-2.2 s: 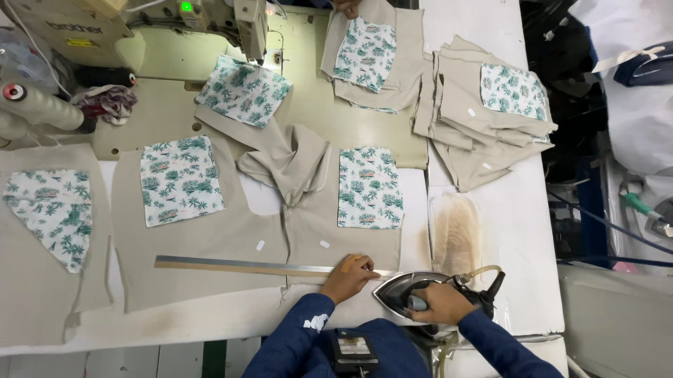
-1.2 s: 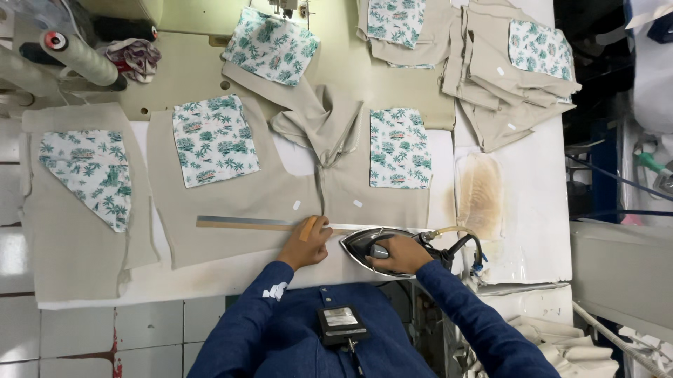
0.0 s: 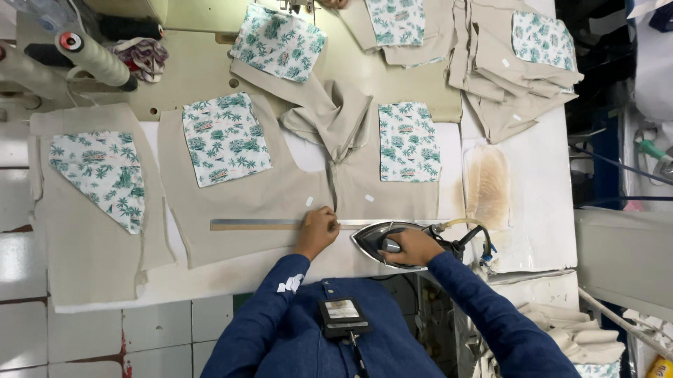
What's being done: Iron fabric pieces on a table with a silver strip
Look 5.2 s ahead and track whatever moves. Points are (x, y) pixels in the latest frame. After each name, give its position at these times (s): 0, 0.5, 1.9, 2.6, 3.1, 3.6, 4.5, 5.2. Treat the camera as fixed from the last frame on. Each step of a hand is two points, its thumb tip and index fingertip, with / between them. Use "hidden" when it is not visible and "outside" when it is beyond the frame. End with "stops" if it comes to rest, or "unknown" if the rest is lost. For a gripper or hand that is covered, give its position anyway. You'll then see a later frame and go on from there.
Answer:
black and silver steam iron: (402, 244) (375, 241) (277, 253) (256, 256) (267, 252) (266, 253) (207, 264) (187, 264)
long silver strip: (328, 225) (324, 223) (315, 226) (307, 229) (304, 228) (286, 229) stops
left hand: (339, 226)/(337, 230) (319, 245)/(311, 228) (231, 251)/(223, 252) (215, 244)/(217, 238) (222, 241)/(221, 241) (183, 261)/(177, 251) (182, 243)/(186, 242) (99, 289)/(98, 285)
right hand: (379, 255)/(389, 248) (351, 254)/(360, 244) (249, 265)/(267, 255) (231, 268)/(252, 257) (247, 267)/(264, 256) (247, 269)/(265, 259) (183, 287)/(209, 269) (153, 290)/(183, 275)

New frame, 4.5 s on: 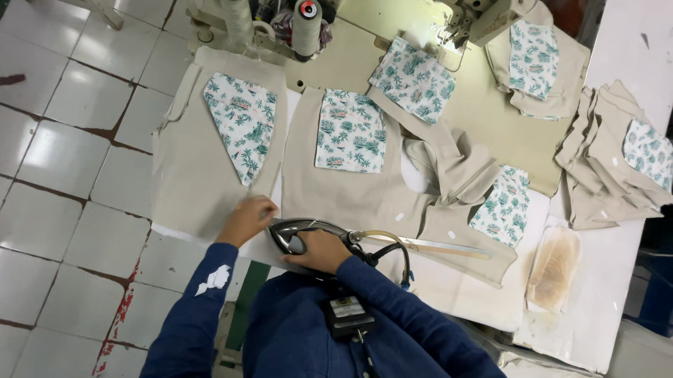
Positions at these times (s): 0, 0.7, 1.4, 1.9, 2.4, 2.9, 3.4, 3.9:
black and silver steam iron: (313, 245) (293, 237) (509, 329) (555, 288) (563, 285) stops
long silver strip: (373, 238) (373, 238) (382, 243) (409, 282) (412, 277) stops
beige shorts piece with leaf-print pockets: (415, 195) (415, 195) (415, 195) (415, 195) (394, 184) (396, 182) (402, 191) (442, 217)
left hand: (276, 212)/(276, 212) (209, 229)/(210, 224) (387, 243)/(389, 237) (416, 292)/(413, 281) (348, 220)/(351, 214) (309, 191)/(305, 190) (309, 184)/(297, 200) (498, 223)/(484, 232)
right hand: (281, 257)/(300, 247) (255, 248)/(277, 244) (530, 298)/(519, 318) (578, 260)/(562, 280) (374, 144)/(386, 131) (375, 125)/(378, 82) (356, 248)/(367, 231) (430, 256)/(423, 245)

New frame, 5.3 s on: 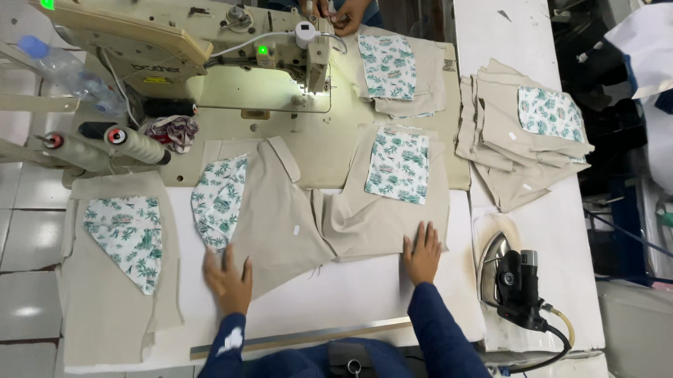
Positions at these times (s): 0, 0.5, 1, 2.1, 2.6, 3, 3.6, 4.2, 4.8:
long silver strip: (310, 336) (310, 336) (310, 336) (310, 336) (310, 336) (310, 336) (318, 339) (316, 306) (332, 294)
beige shorts piece with leaf-print pockets: (321, 215) (321, 220) (315, 233) (316, 215) (311, 222) (314, 212) (315, 250) stops
left hand: (249, 258)/(231, 244) (237, 274)/(221, 272) (191, 284)/(175, 283) (200, 294)/(186, 266) (205, 262)/(202, 258) (140, 222)/(145, 229) (225, 303)/(209, 296) (293, 308)/(285, 303) (400, 320)/(401, 308)
right hand: (406, 238)/(422, 222) (368, 209)/(373, 214) (410, 245)/(403, 231) (445, 189)/(441, 194) (416, 225)/(415, 231) (492, 191)/(491, 184) (418, 307)/(423, 287) (357, 301)/(351, 294) (430, 306)/(430, 297)

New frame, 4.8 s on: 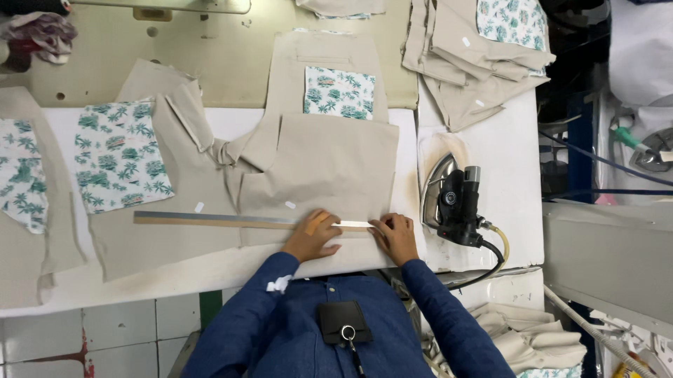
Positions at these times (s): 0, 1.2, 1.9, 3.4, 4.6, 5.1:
black and silver steam iron: (452, 200) (441, 233) (371, 250) (264, 251) (231, 257) (199, 265)
long silver strip: (263, 223) (274, 224) (276, 226) (272, 233) (205, 240) (200, 241)
left hand: (338, 245)/(339, 233) (366, 228)/(368, 231) (294, 235)/(287, 233) (220, 239)/(216, 232) (185, 255)/(178, 257) (162, 261)/(154, 260)
right hand: (372, 230)/(372, 221) (435, 208)/(439, 220) (346, 262)/(358, 254) (228, 264)/(252, 255) (203, 278)/(227, 264) (163, 286)/(193, 272)

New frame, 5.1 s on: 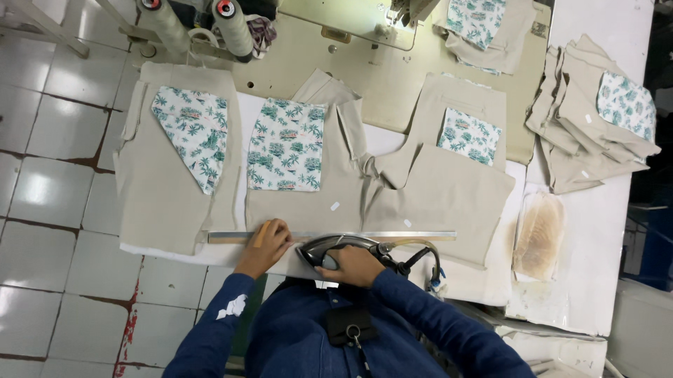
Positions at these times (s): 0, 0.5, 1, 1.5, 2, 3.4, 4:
black and silver steam iron: (345, 259) (309, 259) (273, 249) (263, 248) (443, 280) (555, 257) (555, 257)
long silver strip: (332, 236) (334, 236) (334, 236) (334, 237) (337, 235) (443, 283) (443, 283)
beige shorts piece with leaf-print pockets: (370, 184) (370, 184) (370, 184) (370, 184) (370, 184) (402, 149) (382, 164)
left hand: (291, 244)/(284, 242) (262, 238)/(253, 240) (219, 232)/(222, 234) (201, 241)/(204, 238) (330, 237)/(330, 229) (332, 93)/(331, 81) (320, 113)/(320, 80)
right hand: (314, 270)/(330, 263) (281, 274)/(298, 266) (240, 264)/(261, 253) (224, 266)/(245, 252) (428, 265)/(435, 267) (513, 129)/(521, 132) (449, 119)/(451, 99)

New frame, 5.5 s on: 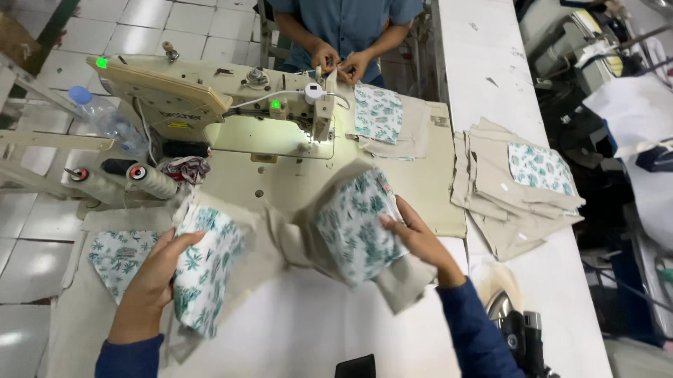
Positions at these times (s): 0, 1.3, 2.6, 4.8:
black and silver steam iron: (515, 334) (505, 334) (493, 331) (499, 316)
beige shorts piece with leaf-print pockets: (300, 247) (342, 296) (330, 295) outside
left hand: (204, 233)/(202, 224) (317, 322)/(322, 314) (295, 357)/(275, 346) (195, 332)/(193, 320)
right hand: (383, 216)/(377, 196) (504, 319)/(553, 326) (492, 298)/(503, 324) outside

